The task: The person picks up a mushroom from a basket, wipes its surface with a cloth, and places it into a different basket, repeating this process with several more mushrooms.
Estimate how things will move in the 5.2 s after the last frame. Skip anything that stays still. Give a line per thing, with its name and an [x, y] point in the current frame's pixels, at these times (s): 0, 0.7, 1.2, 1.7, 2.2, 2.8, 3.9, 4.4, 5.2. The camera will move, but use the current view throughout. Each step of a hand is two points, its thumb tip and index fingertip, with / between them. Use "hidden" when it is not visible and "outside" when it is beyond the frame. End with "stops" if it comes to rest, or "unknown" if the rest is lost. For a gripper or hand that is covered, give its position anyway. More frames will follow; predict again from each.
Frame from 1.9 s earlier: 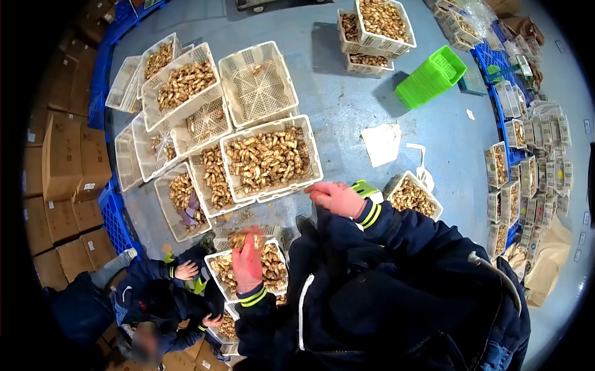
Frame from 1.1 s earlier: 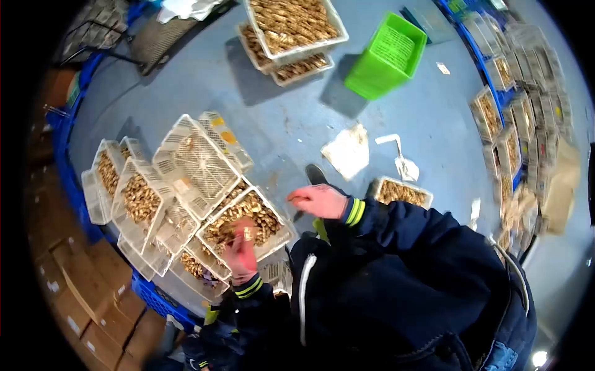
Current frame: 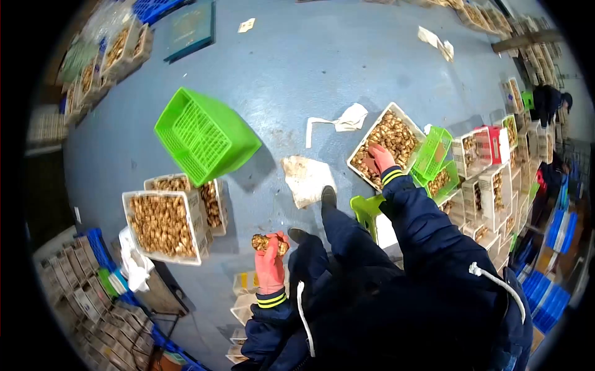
brown and cream mushroom: [269, 244] [310, 103] [365, 97] [437, 228] [446, 328] [448, 302] [434, 290] [435, 282] [422, 286]
white wiping cloth: [349, 119] [354, 115] [356, 137] [355, 247] [404, 325] [433, 308] [438, 300] [422, 296] [422, 296]
left hand: [273, 238]/[275, 234] [313, 103]/[310, 106] [370, 101]/[367, 103] [438, 233]/[433, 231] [443, 333]/[440, 332] [445, 306]/[442, 306] [431, 292]/[433, 295] [433, 286]/[432, 287] [420, 285]/[420, 289]
right hand: [366, 157]/[365, 145] [357, 112]/[354, 114] [351, 149]/[351, 152] [357, 265]/[353, 265] [405, 337]/[406, 334] [437, 313]/[437, 311] [441, 306]/[441, 302] [429, 300]/[427, 298] [424, 299]/[424, 299]

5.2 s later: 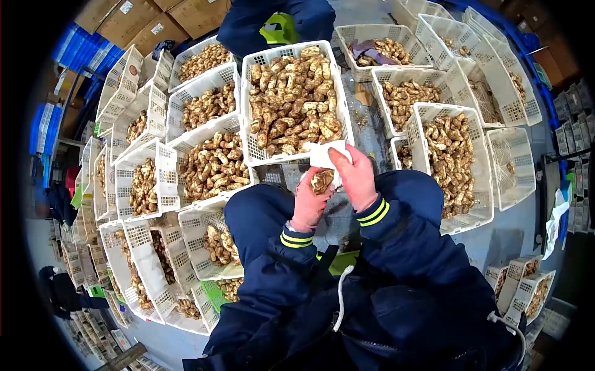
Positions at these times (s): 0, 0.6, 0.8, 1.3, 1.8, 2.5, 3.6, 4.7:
brown and cream mushroom: [322, 181] [304, 187] [303, 179] [302, 181] [303, 180] hidden [305, 187] [299, 187]
white wiping cloth: [329, 156] [301, 172] [310, 162] [304, 172] [305, 169] [289, 187] [295, 167] [303, 145]
left hand: [331, 187]/[326, 168] [319, 183]/[315, 172] [318, 177]/[318, 166] [313, 179]/[313, 174] [316, 181]/[315, 175] [313, 189]/[312, 181] [311, 183]/[299, 169] [283, 172]/[290, 156]
right hand: [330, 153]/[325, 144] [306, 171]/[299, 156] [319, 156]/[310, 151] [307, 166]/[300, 162] [302, 168]/[295, 160] [292, 179]/[284, 165] [334, 146]/[323, 144] [310, 172]/[304, 165]

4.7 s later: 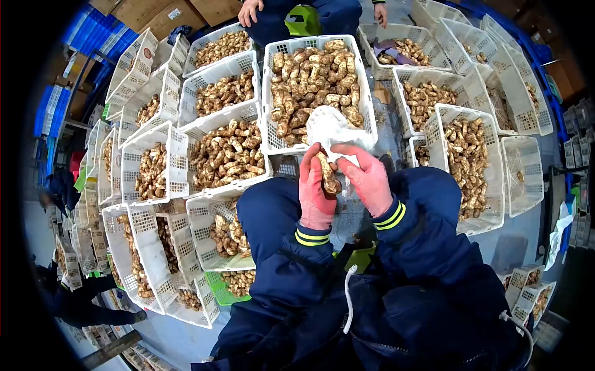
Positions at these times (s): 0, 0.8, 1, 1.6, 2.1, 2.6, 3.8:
brown and cream mushroom: [328, 176] [318, 174] [325, 182] [317, 178] [324, 193] [323, 196] [318, 179]
white wiping cloth: [337, 133] [339, 144] [342, 148] [346, 166] [362, 176] [363, 171] [338, 181]
right hand: [343, 161]/[335, 154] [329, 181]/[324, 158] [331, 180]/[326, 163] [333, 176]/[325, 165] [327, 183]/[326, 173] [326, 187]/[326, 173] [328, 189]/[326, 168]

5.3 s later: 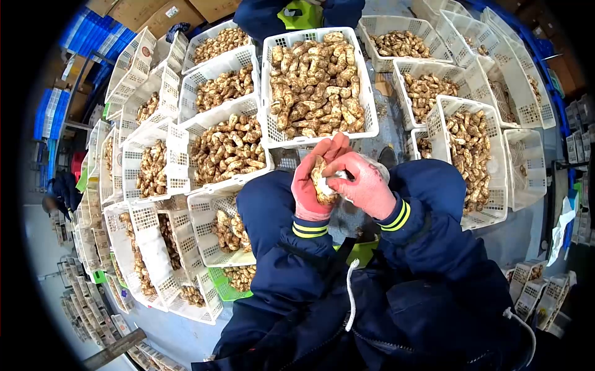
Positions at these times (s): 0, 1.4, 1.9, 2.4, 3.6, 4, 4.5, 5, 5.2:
brown and cream mushroom: [322, 181] [321, 181] [325, 188] [325, 183] [315, 175] [315, 168] [322, 181] [315, 178] [315, 180]
white wiping cloth: [349, 174] [354, 146] [339, 182] [344, 171] [354, 157] [356, 156] [351, 157] [357, 160] [354, 162]
left hand: [309, 155]/[328, 136] [315, 157]/[315, 136] [312, 153]/[321, 140] [320, 155]/[327, 142] [303, 158]/[310, 140] [310, 156]/[320, 143] [306, 150]/[320, 138] stops
right hand: [333, 182]/[330, 171] [333, 181]/[319, 166] [329, 175]/[326, 161] [327, 179]/[327, 157] [325, 196]/[311, 177] [322, 203]/[308, 178] [335, 167]/[328, 147] [329, 189]/[315, 174] [328, 193]/[312, 179]

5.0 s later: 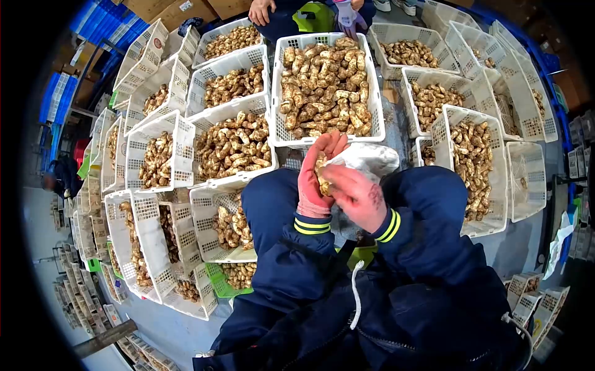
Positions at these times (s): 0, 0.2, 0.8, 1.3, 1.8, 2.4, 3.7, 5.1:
brown and cream mushroom: [324, 176] [323, 179] [329, 178] [324, 179] [329, 183] [329, 179] [338, 184] [338, 188]
white wiping cloth: [365, 160] [363, 162] [352, 164] [350, 179] [353, 183] [358, 177] [370, 155] [351, 185]
left hand: [313, 149]/[328, 132] [314, 152]/[328, 134] [316, 148]/[332, 135] [307, 151]/[319, 132] [316, 155]/[331, 138] [315, 149]/[325, 134] [334, 153]/[348, 143] [336, 155]/[347, 146]
right hand: [337, 187]/[325, 171] [336, 191]/[322, 177] [358, 151]/[365, 132] [353, 160]/[349, 156] [340, 183]/[344, 168] [358, 157]/[358, 144] [372, 142]/[369, 128] [338, 187]/[345, 176]

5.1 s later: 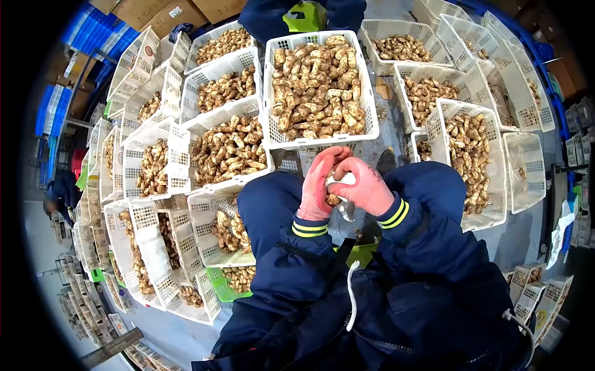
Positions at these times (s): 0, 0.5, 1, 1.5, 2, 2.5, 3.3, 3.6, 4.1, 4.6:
brown and cream mushroom: [332, 189] [327, 183] [324, 179] [324, 187] [323, 180] [322, 180] [319, 177] [326, 182] stops
white wiping cloth: [345, 185] [338, 175] [365, 168] [353, 171] [351, 178] [360, 169] [356, 164] [362, 170] [359, 170] [352, 182]
left hand: [328, 155]/[340, 146] [319, 154]/[332, 142] [322, 158]/[332, 158] [316, 156]/[329, 150] [311, 151]/[322, 142] [314, 155]/[328, 149] [316, 157]/[326, 146] [316, 151]/[328, 138] [319, 165]/[330, 146] [311, 152]/[325, 140]
right hand: [332, 187]/[339, 176] [334, 189]/[335, 177] [327, 209]/[323, 189] [326, 205]/[323, 182] [356, 164]/[352, 145] [325, 205]/[314, 187] [327, 192]/[316, 179] [371, 149]/[371, 130] [327, 209]/[313, 190] [353, 168]/[347, 151]

